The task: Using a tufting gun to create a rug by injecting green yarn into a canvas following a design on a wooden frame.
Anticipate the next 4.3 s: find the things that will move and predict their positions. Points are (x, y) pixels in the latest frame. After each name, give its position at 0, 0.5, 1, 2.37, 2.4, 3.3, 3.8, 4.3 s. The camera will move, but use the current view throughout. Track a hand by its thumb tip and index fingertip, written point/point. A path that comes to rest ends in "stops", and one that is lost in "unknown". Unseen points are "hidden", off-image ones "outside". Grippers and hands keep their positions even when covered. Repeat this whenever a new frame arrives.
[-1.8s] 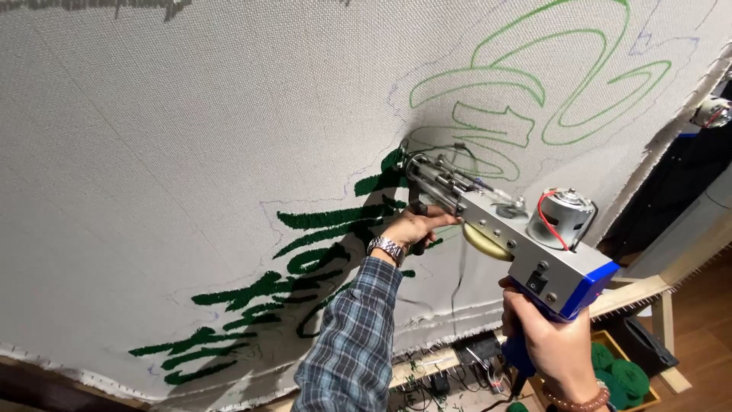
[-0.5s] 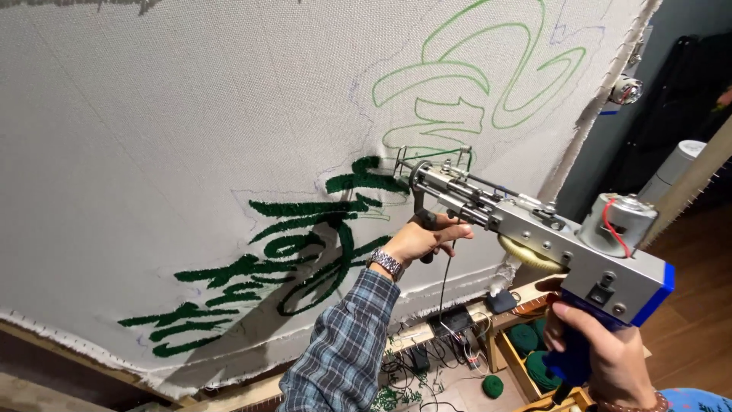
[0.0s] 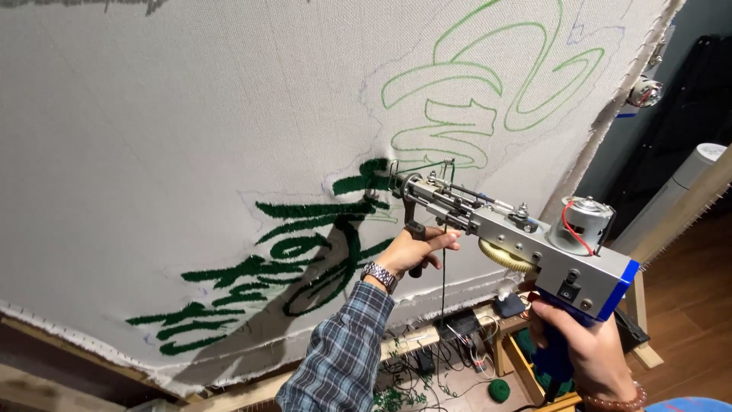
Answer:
silver and blue tufting gun: (528, 246) (503, 231) (460, 217) (518, 239) (518, 239) (453, 227) (463, 217) (481, 225)
left hand: (455, 237)/(461, 234) (440, 227)/(446, 224) (417, 203)/(418, 205) (446, 236)/(449, 230) (445, 237)/(448, 230) (410, 196)/(409, 207) (416, 195)/(411, 200) (428, 204)/(415, 198)
right hand: (535, 304)/(540, 308) (503, 285)/(505, 284) (449, 267)/(468, 253) (516, 295)/(522, 294) (515, 294)/(521, 293) (448, 281)/(458, 262) (454, 270)/(464, 254) (479, 286)/(485, 274)

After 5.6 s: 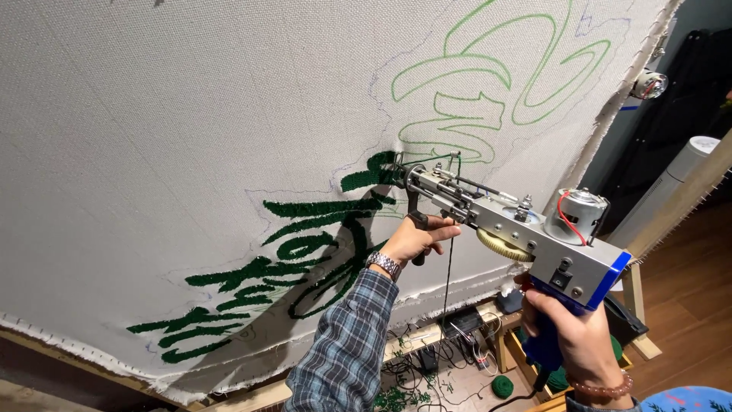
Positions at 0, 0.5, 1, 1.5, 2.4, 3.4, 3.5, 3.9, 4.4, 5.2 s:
silver and blue tufting gun: (524, 235) (483, 210) (475, 203) (486, 201) (564, 245) (555, 249) (543, 249) (527, 240) (498, 218) (471, 203)
left hand: (459, 231)/(458, 227) (440, 203)/(437, 208) (429, 189)/(428, 190) (431, 189)/(433, 188) (486, 229)/(477, 234) (464, 242)/(461, 218) (477, 234)/(451, 236) (464, 228)/(458, 238) (451, 212)/(448, 216) (433, 197)/(427, 198)
right hand: (528, 291)/(533, 296) (486, 266)/(489, 249) (476, 255)/(486, 236) (487, 255)/(486, 253) (572, 309)/(579, 300) (564, 314)/(568, 311) (553, 314)/(557, 311) (537, 302)/(544, 297) (503, 277)/(508, 263) (472, 254)/(483, 244)

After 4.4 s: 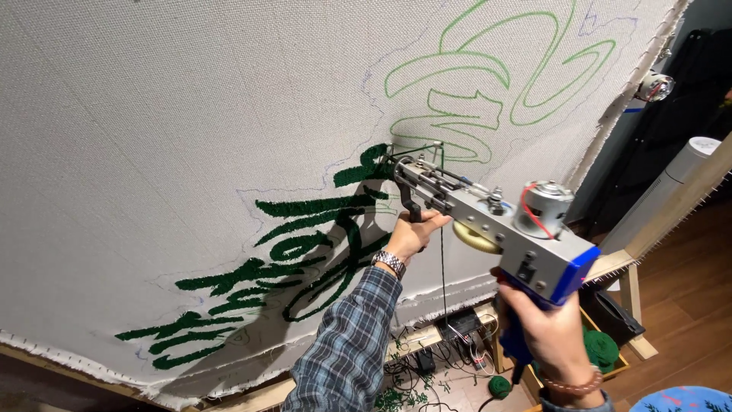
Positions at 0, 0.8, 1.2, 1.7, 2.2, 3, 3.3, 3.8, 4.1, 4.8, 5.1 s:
silver and blue tufting gun: (498, 225) (470, 208) (475, 200) (504, 219) (565, 248) (527, 238) (509, 226) (466, 211) (471, 207) (493, 210) (531, 220)
left hand: (449, 217)/(446, 221) (430, 201)/(424, 202) (431, 192)/(423, 193) (443, 214)/(438, 199) (477, 240)/(483, 241) (463, 241)/(464, 232) (455, 227)/(456, 223) (424, 204)/(418, 206) (429, 201)/(424, 200) (438, 196)/(427, 196) (455, 208)/(454, 221)
right hand: (503, 288)/(508, 273) (471, 263)/(482, 252) (474, 255)/(484, 242) (504, 275)/(506, 276) (575, 309)/(574, 305) (538, 297)/(540, 294) (517, 285)/(514, 279) (469, 268)/(486, 247) (473, 262)/(485, 244) (497, 267)/(493, 260) (540, 283)/(543, 286)

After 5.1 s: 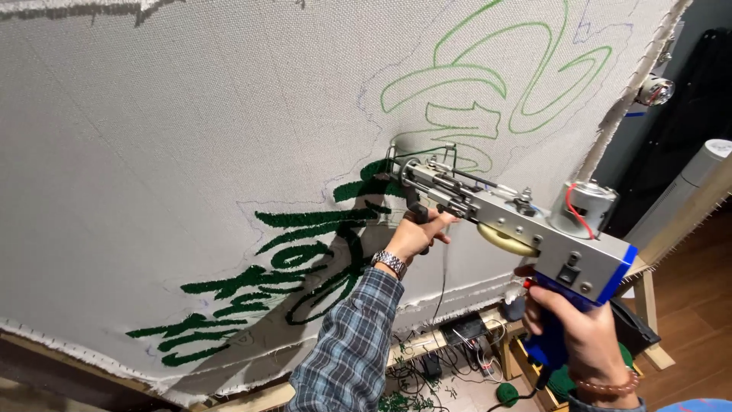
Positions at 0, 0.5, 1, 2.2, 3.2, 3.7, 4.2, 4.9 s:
silver and blue tufting gun: (526, 227) (576, 257) (589, 258) (552, 260) (529, 251) (520, 239) (470, 221) (467, 214)
left hand: (452, 213)/(451, 226) (462, 238)/(470, 218) (388, 169)/(384, 172) (391, 175)/(391, 145) (459, 244)/(458, 245) (456, 241)/(454, 239) (430, 215)/(422, 221) (428, 207)/(421, 201)
right hand: (532, 290)/(536, 293) (582, 326)/(586, 312) (590, 326)/(591, 317) (561, 331)/(569, 323) (541, 318)/(544, 308) (530, 302)/(536, 297) (471, 282)/(484, 250) (464, 271)/(476, 253)

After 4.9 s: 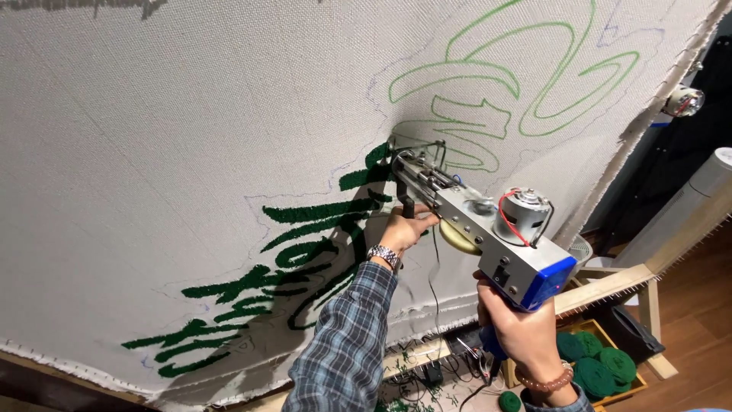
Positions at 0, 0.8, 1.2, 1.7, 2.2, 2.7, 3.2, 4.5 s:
silver and blue tufting gun: (484, 227) (543, 250) (574, 267) (572, 276) (546, 258) (489, 227) (491, 224) (567, 276)
left hand: (440, 217)/(432, 210) (472, 236)/(470, 237) (492, 252)/(489, 249) (492, 266)/(490, 272) (476, 261)/(469, 258) (444, 220)/(446, 221) (445, 214)/(440, 210) (485, 262)/(486, 263)
right hand: (483, 290)/(494, 270) (542, 309)/(553, 313) (580, 332)/(594, 335) (581, 347)/(593, 343) (552, 325)/(558, 319) (487, 293)/(504, 269) (488, 288)/(498, 274) (579, 347)/(588, 348)

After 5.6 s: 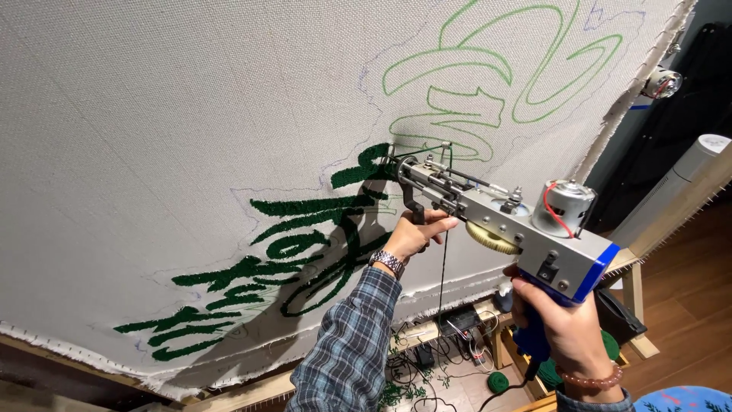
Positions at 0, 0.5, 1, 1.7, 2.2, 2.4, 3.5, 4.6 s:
silver and blue tufting gun: (511, 227) (490, 220) (468, 216) (472, 213) (499, 217) (517, 222) (531, 249) (468, 222)
left hand: (455, 221)/(453, 219) (445, 213)/(439, 212) (429, 208)/(422, 209) (429, 201)/(426, 193) (447, 205)/(446, 207) (455, 211)/(439, 192) (468, 234)/(472, 240) (427, 208)/(421, 221)
right hand: (515, 283)/(513, 278) (491, 279)/(501, 267) (463, 278)/(475, 263) (467, 275)/(475, 266) (494, 277)/(502, 271) (515, 284)/(520, 276) (537, 313)/(543, 316) (467, 282)/(479, 262)

